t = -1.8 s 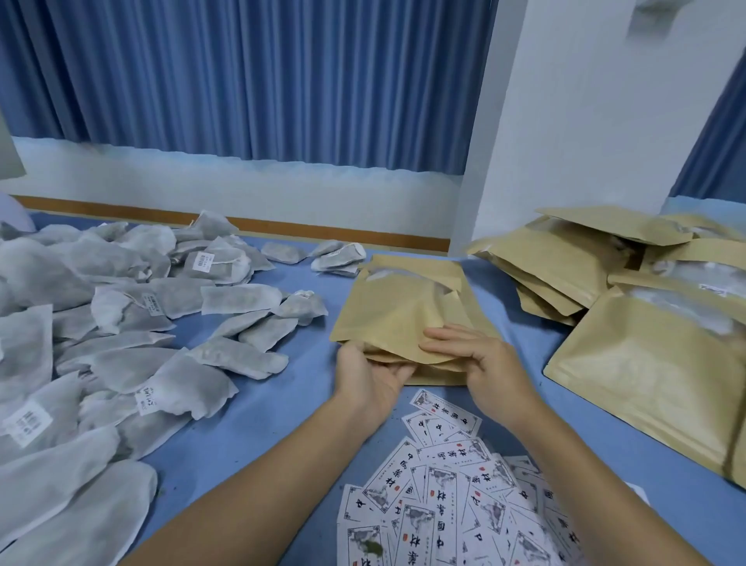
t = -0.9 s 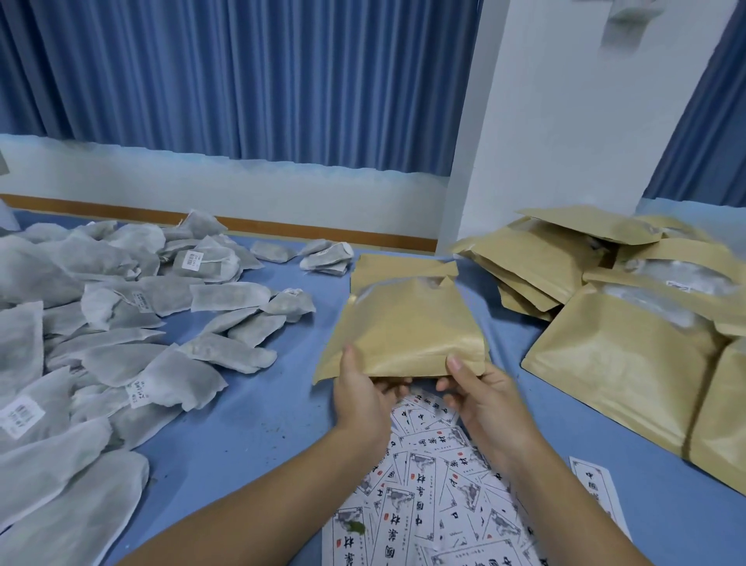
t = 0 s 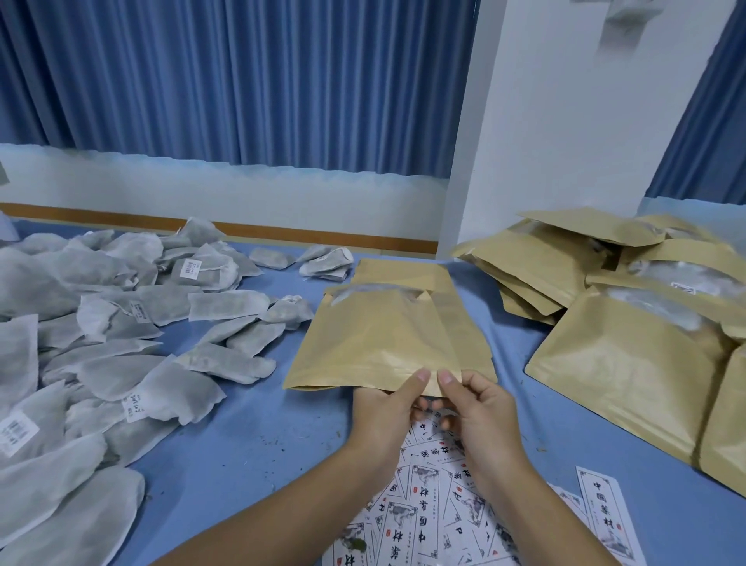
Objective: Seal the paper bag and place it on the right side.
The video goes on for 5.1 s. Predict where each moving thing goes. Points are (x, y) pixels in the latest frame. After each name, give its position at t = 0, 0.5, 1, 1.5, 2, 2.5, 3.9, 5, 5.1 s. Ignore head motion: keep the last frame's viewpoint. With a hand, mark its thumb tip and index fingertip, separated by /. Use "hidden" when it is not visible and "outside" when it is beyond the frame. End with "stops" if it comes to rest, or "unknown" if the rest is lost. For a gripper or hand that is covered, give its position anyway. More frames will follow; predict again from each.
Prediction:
kraft paper bag with window: (377, 338) (391, 338) (406, 337) (407, 338) (428, 337) (442, 339) (446, 342) (489, 316) (520, 311)
left hand: (427, 373)/(422, 386) (423, 364)/(421, 373) (431, 371)/(420, 374) (429, 363)/(424, 364) (424, 367)/(419, 366) (416, 360)/(415, 369) (384, 355)/(407, 387) (446, 368)/(446, 320) (473, 375)/(474, 320)
right hand: (439, 369)/(439, 391) (453, 364)/(453, 381) (444, 374)/(445, 377) (440, 369)/(449, 387) (440, 369)/(447, 382) (442, 369)/(447, 369) (489, 365)/(464, 374) (483, 365)/(486, 348) (507, 363)/(511, 345)

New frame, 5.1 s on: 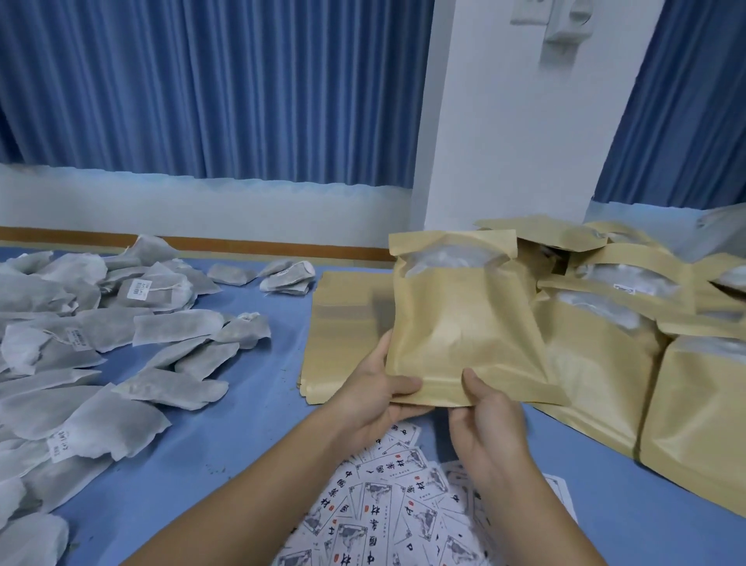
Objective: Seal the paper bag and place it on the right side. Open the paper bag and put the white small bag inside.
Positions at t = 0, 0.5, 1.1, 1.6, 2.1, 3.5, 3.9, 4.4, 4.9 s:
kraft paper bag with window: (469, 320) (644, 245) (601, 306) stops
kraft paper bag with window: (347, 331) (347, 331) (369, 323) (374, 329) (377, 332) (370, 350) (372, 346) (376, 348) (378, 354)
left hand: (426, 385)/(425, 330) (512, 269)/(494, 248) (375, 362)/(361, 353) (359, 392)/(346, 371) (341, 413)/(335, 387) (359, 391)/(346, 410) (367, 382)/(367, 404) (370, 399)/(367, 404) (352, 428)/(363, 429)
right hand: (460, 371)/(463, 353) (567, 241)/(554, 246) (382, 362)/(376, 348) (362, 394)/(371, 351) (358, 410)/(365, 365) (378, 384)/(392, 404) (356, 405)/(347, 402) (365, 420)/(357, 399) (366, 425)/(355, 402)

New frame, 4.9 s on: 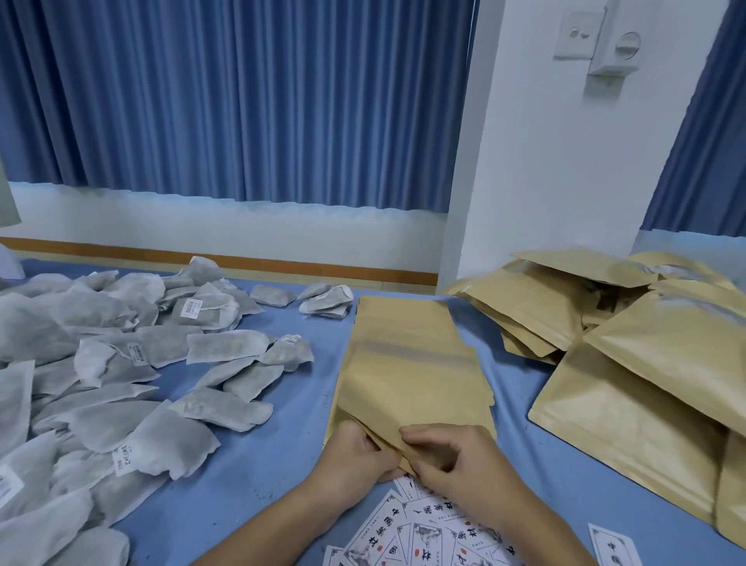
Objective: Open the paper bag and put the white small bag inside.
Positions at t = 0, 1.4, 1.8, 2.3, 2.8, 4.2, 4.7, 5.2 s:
kraft paper bag with window: (414, 383) (431, 366) (406, 363) (404, 361) (407, 368) (406, 366) (399, 361) (419, 354)
printed label card: hidden hidden hidden hidden (433, 503) (416, 458) (409, 438) (411, 421)
left hand: (396, 462)/(411, 465) (437, 411)/(440, 390) (405, 456)/(404, 436) (406, 426)/(407, 423) (457, 530)/(446, 483) (414, 432)/(378, 465) (379, 402)/(394, 399) (410, 398)/(412, 410)
right hand: (410, 461)/(399, 435) (476, 374)/(452, 338) (444, 387)/(428, 352) (441, 366)/(423, 341) (429, 384)/(416, 366) (425, 392)/(414, 368) (418, 405)/(401, 369) (431, 390)/(420, 364)

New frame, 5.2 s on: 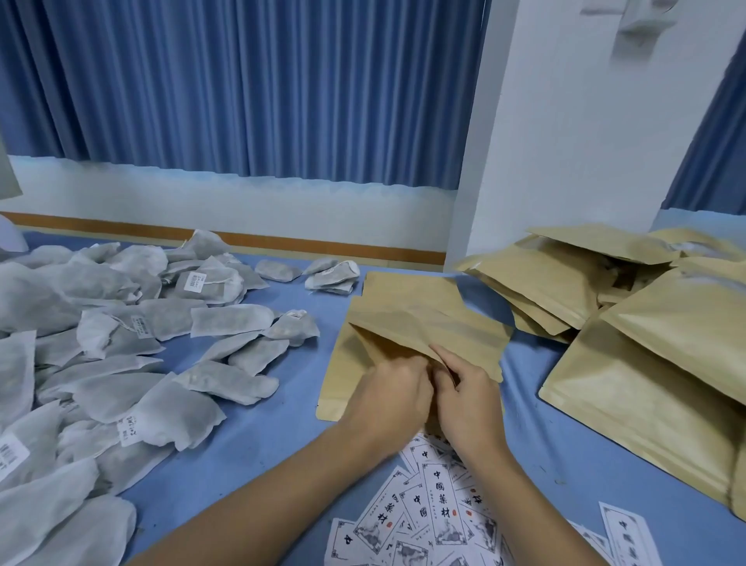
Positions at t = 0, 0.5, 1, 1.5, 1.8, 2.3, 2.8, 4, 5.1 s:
kraft paper bag with window: (428, 330) (427, 334) (431, 340) (434, 327) (425, 326) (429, 325) (442, 316) (428, 333) (416, 323)
printed label card: (419, 398) (422, 382) (424, 368) hidden hidden hidden hidden hidden hidden
small white sachet: (228, 347) (228, 347) (224, 351) (401, 362) (426, 398) (424, 386) hidden hidden hidden
small white sachet: (259, 355) (259, 355) (259, 355) (259, 355) (259, 355) (259, 355) (259, 355) (318, 318) hidden
left hand: (419, 374)/(420, 386) (416, 376)/(423, 367) (277, 363)/(279, 326) (362, 349)/(380, 342) (412, 426)/(430, 402) (418, 383)/(425, 376) (440, 347)/(442, 343) (318, 334)/(299, 295) (441, 335)/(450, 340)
right hand: (440, 367)/(429, 340) (434, 378)/(424, 353) (440, 370)/(425, 367) (443, 373)/(430, 358) (453, 386)/(434, 356) (448, 368)/(436, 352) (466, 360)/(455, 337) (450, 370)/(441, 344) (453, 375)/(445, 328)

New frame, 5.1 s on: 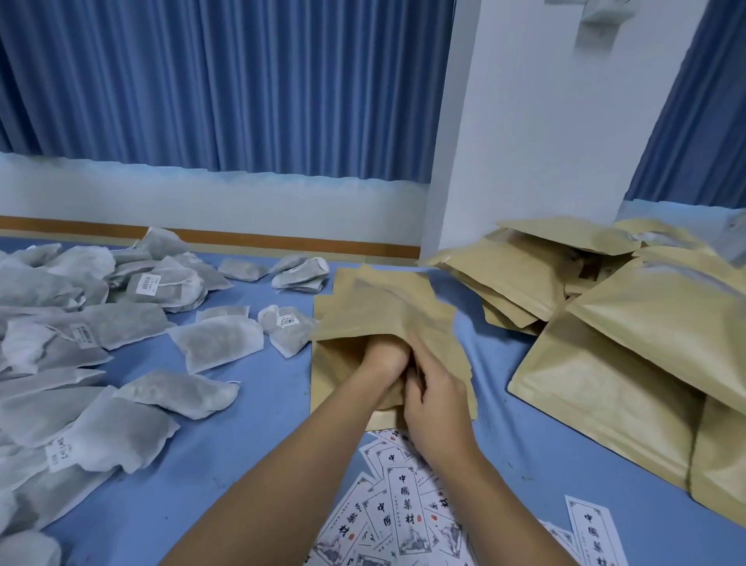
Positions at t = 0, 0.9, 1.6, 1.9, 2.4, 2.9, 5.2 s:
kraft paper bag with window: (382, 321) (374, 327) (376, 326) (371, 326) (359, 332) (367, 323) (337, 345)
flat white sachet: (217, 342) (264, 348) (389, 398) (382, 386) hidden hidden hidden
left hand: (409, 332)/(418, 337) (275, 365)/(268, 356) (382, 424)/(390, 408) (375, 404)/(383, 375) (378, 347)/(366, 329) (385, 380)/(398, 375) (367, 368)/(368, 351)
right hand: (421, 374)/(412, 325) (417, 368)/(417, 339) (430, 373)/(422, 343) (424, 372)/(411, 337) (415, 378)/(396, 332) (424, 378)/(404, 333) (411, 378)/(384, 333)

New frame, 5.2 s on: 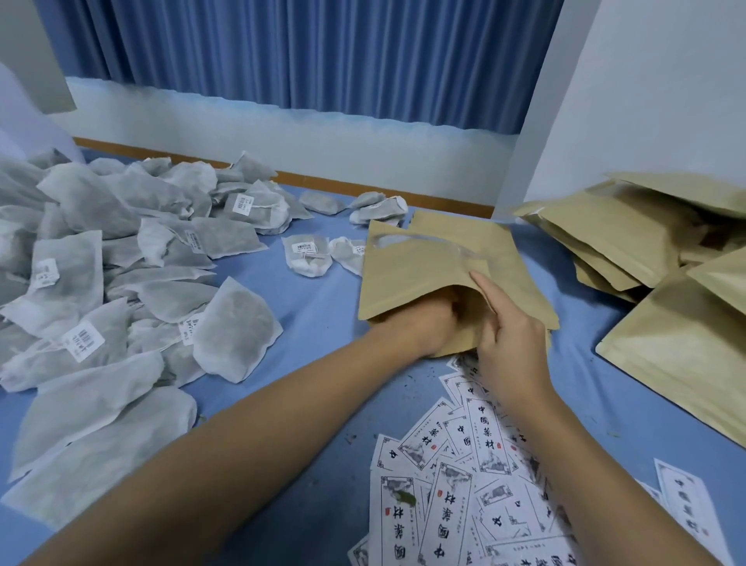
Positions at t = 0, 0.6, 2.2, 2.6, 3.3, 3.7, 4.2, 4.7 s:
kraft paper bag with window: (425, 278) (452, 266) (454, 255) (472, 255) (439, 272) (451, 282) (443, 286) (443, 291)
left hand: (449, 306)/(448, 291) (335, 263)/(320, 243) (473, 282)/(475, 271) (470, 332)/(481, 342) (411, 289)/(435, 293) (445, 296)/(446, 302) (481, 335)/(477, 329) (480, 337)/(474, 333)
right hand: (498, 320)/(476, 272) (504, 313)/(495, 269) (509, 307)/(498, 252) (532, 281)/(530, 236) (496, 313)/(507, 281) (512, 329)/(500, 333) (503, 332)/(493, 337) (500, 334)/(488, 345)

